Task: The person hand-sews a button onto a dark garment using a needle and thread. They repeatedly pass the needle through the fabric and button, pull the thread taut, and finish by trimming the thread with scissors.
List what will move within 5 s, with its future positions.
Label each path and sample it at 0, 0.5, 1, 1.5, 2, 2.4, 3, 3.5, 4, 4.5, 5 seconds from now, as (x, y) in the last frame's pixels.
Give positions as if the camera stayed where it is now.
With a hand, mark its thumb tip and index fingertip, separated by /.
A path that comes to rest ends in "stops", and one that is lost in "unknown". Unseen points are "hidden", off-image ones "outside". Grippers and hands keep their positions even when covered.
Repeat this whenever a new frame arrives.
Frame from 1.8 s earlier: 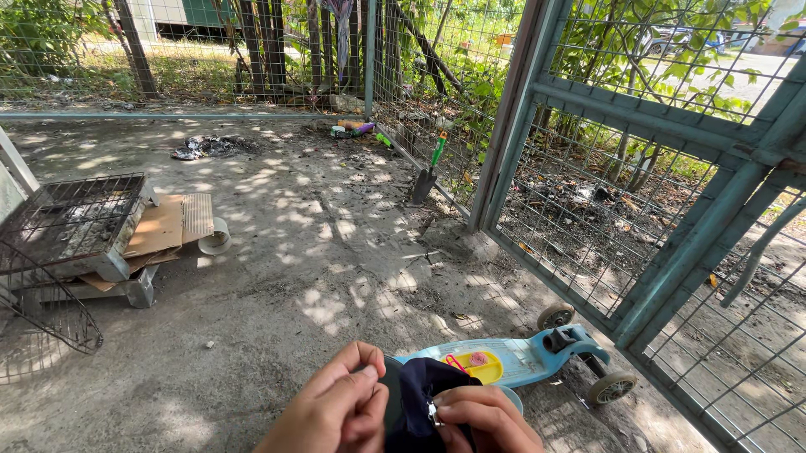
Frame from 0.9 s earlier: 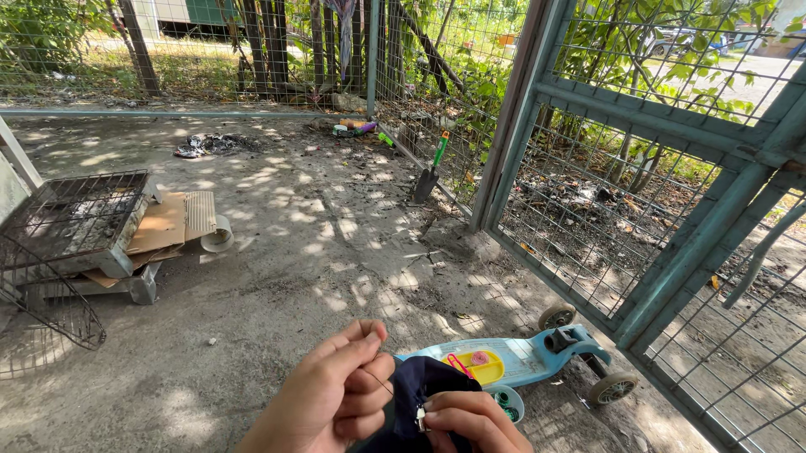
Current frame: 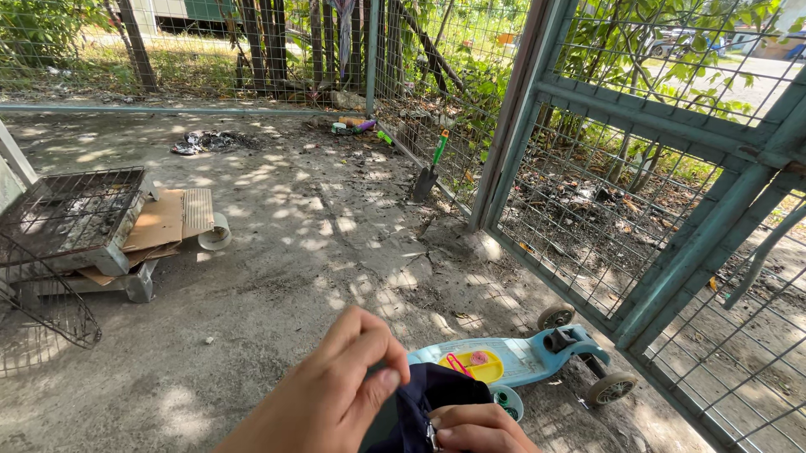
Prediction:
sewing needle with thread: (404, 381) (414, 433) (419, 447) (419, 445) (420, 444) (420, 443) (426, 431) (432, 412) (439, 396) (433, 388) (430, 384)
left hand: (393, 374)/(390, 378) (376, 421)/(387, 417) (389, 440)/(397, 435) (400, 450)/outside (401, 450)/outside (406, 439)/(408, 440) (416, 418)/(416, 423) (420, 413)/(426, 406) (424, 405)/(428, 390) (420, 394)/(422, 390) (415, 402)/(411, 399)
right hand: (441, 450)/(447, 432) outside/(450, 441) outside/(445, 447) outside/(447, 436) outside/(450, 438) outside/(448, 431) outside/(446, 434) (448, 423)/(451, 401) (456, 405)/(463, 381) (451, 397)/(456, 383) (452, 395)/(457, 380)

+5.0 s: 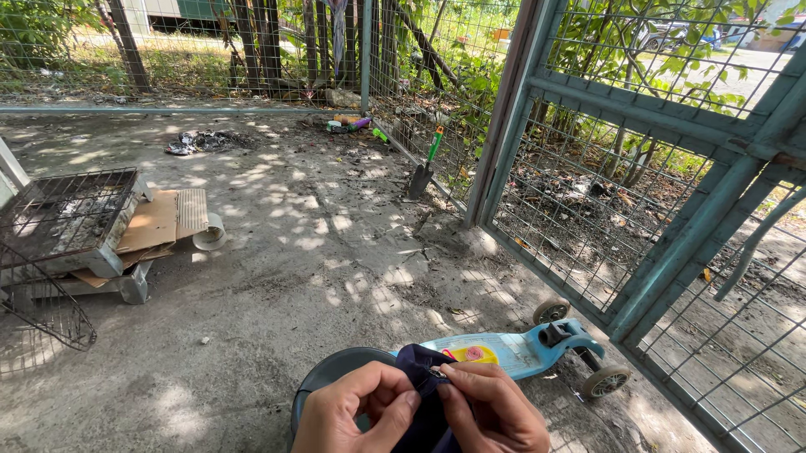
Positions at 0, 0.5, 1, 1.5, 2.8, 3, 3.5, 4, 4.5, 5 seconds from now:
dark navy garment: (426, 398) (420, 401) (411, 407) (404, 401) (392, 393) (390, 394) (412, 397) (416, 391) (419, 392) (423, 394)
sewing needle with thread: (424, 380) (418, 373) (428, 348) (345, 219) (287, 205) (282, 218) (323, 299) (408, 418) (410, 434) (420, 437)
left hand: (410, 397)/(406, 395) (409, 384)/(409, 383) (418, 353)/(414, 341) (340, 217)/(352, 236) (275, 207)/(276, 204) (271, 221)/(272, 213) (324, 300)/(318, 304) (385, 429)/(384, 423) (389, 442)/(385, 441) (403, 446)/(399, 444)
right hand: (447, 390)/(451, 375) (434, 385)/(438, 371) (431, 375)/(435, 360) (419, 383)/(423, 364) (406, 384)/(415, 374) (405, 389)/(411, 378) (427, 414)/(444, 409) (425, 422)/(445, 417) (427, 432)/(442, 426) (444, 430)/(463, 408)

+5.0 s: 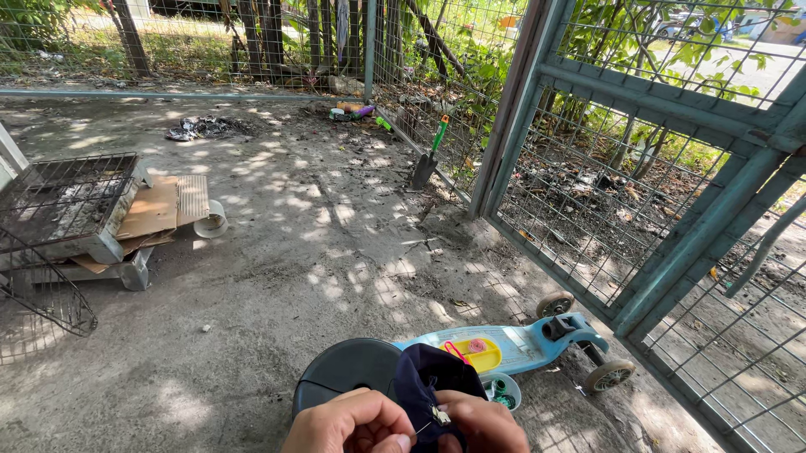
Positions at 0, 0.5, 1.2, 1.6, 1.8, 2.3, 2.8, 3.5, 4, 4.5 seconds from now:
dark navy garment: (426, 386) (426, 386) (428, 387) (430, 385) (429, 386) (427, 379) (424, 385) (405, 391) (409, 386) (395, 384)
sewing needle with thread: (422, 429) (421, 432) (422, 428) (423, 427) (426, 421) (426, 404) (425, 379) (322, 202) (280, 183) (334, 215)
left hand: (405, 438)/(401, 436) (402, 440)/(399, 436) (406, 437)/(402, 435) (406, 436)/(405, 432) (411, 434)/(411, 429) (414, 416)/(410, 393) (397, 383)/(395, 366) (318, 194)/(324, 213) (274, 182)/(279, 186) (326, 211)/(325, 211)
right hand: (446, 422)/(466, 401) (441, 423)/(452, 414) (440, 424)/(455, 416) (437, 420)/(456, 413) (438, 416)/(457, 409) (434, 411)/(448, 408) (431, 409)/(441, 400) (423, 395)/(432, 378) (421, 402)/(423, 395) (402, 397)/(405, 387)

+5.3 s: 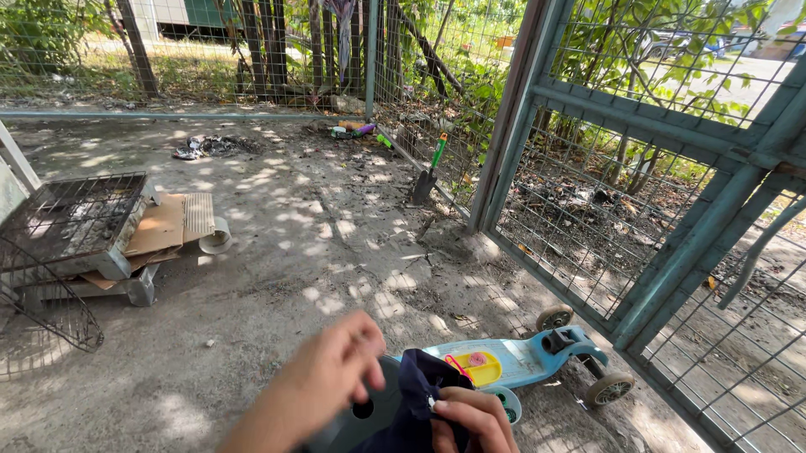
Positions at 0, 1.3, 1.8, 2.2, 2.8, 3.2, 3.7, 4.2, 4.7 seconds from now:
sewing needle with thread: hidden (423, 397) (420, 383) (428, 392) (426, 421) (426, 424) (421, 424) (430, 423) (434, 427)
left hand: (377, 342)/(373, 352) (414, 391)/(411, 394) (407, 379)/(407, 373) (408, 390)/(406, 389) (388, 437)/(403, 422) (394, 447)/(390, 444) (390, 450)/outside (403, 427)/(411, 425) (411, 431)/(414, 426)
right hand: (432, 413)/(443, 403) (427, 429)/(422, 373) (424, 432)/(444, 394) (430, 432)/(435, 406) (434, 430)/(448, 417) (433, 427)/(448, 417) (435, 426)/(446, 415) (431, 450)/(437, 416) (438, 439)/(441, 425)

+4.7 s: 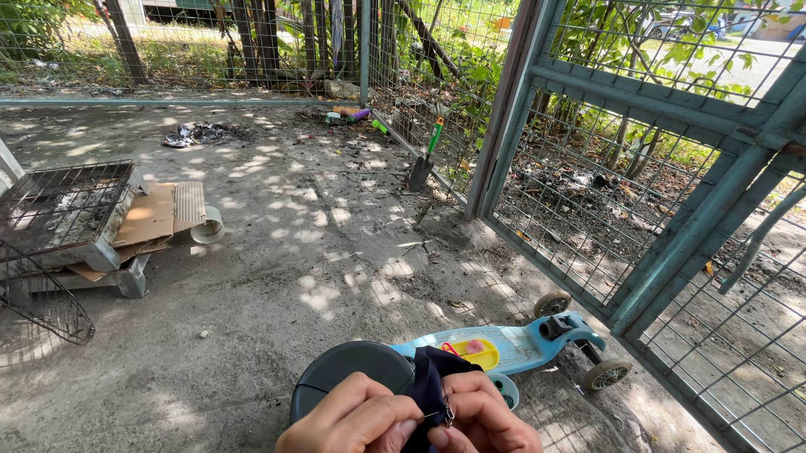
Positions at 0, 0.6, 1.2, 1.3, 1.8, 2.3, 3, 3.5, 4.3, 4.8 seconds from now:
dark navy garment: (429, 388) (426, 381) (426, 385) (429, 387) (412, 394) (412, 393) (417, 390) (417, 394) (411, 402) (419, 411)
sewing needle with thread: (431, 415) (424, 414) (440, 376) (439, 375) (427, 311) (350, 219) (278, 175) (409, 355) (402, 325) (353, 305)
left hand: (408, 420)/(411, 415) (402, 417)/(399, 392) (406, 378)/(405, 365) (418, 378)/(416, 370) (424, 315)/(420, 320) (345, 218)/(352, 235) (275, 173)/(280, 180) (397, 358)/(403, 359) (394, 320)/(388, 321) (347, 308)/(352, 319)
right hand: (435, 427)/(438, 413) (425, 431)/(438, 415) (429, 406)/(438, 397) (430, 408)/(436, 396) (415, 410)/(421, 401) (425, 410)/(438, 406) (409, 425)/(429, 429) (433, 397)/(453, 391) (415, 390)/(405, 377) (435, 393)/(426, 390)

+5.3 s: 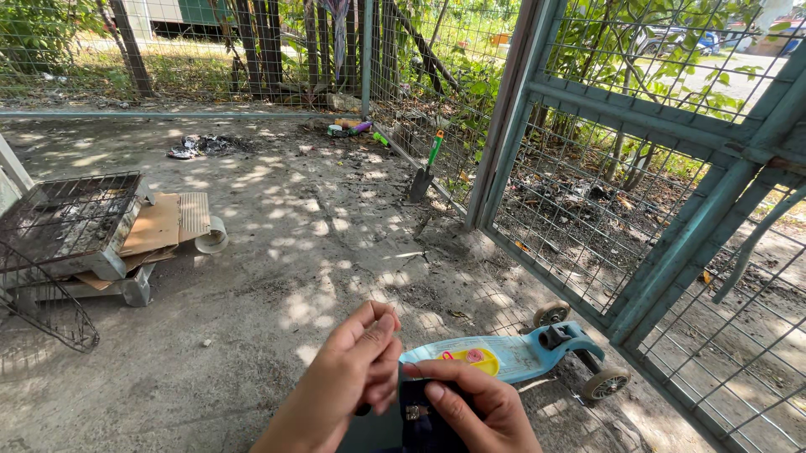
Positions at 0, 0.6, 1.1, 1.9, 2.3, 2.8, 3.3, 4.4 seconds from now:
dark navy garment: (427, 419) (422, 424) (420, 428) (448, 428) (449, 436) (447, 428) (451, 433) (452, 441)
sewing needle with thread: (395, 320) (386, 307) (392, 299) (430, 421) (413, 408) (419, 418) (420, 425) (410, 447)
left hand: (388, 323)/(394, 335) (369, 296)/(372, 307) (389, 299)/(385, 294) (425, 407)/(424, 412) (403, 397)/(393, 399) (384, 411)/(392, 407) (399, 404)/(393, 405) (401, 437)/(400, 445)
right hand: (432, 392)/(412, 372) (436, 397)/(422, 409) (435, 403)/(428, 411) (448, 439)/(437, 425) (455, 451)/(453, 446) (451, 440)/(450, 440) (448, 450)/(459, 444) (443, 446)/(443, 441)

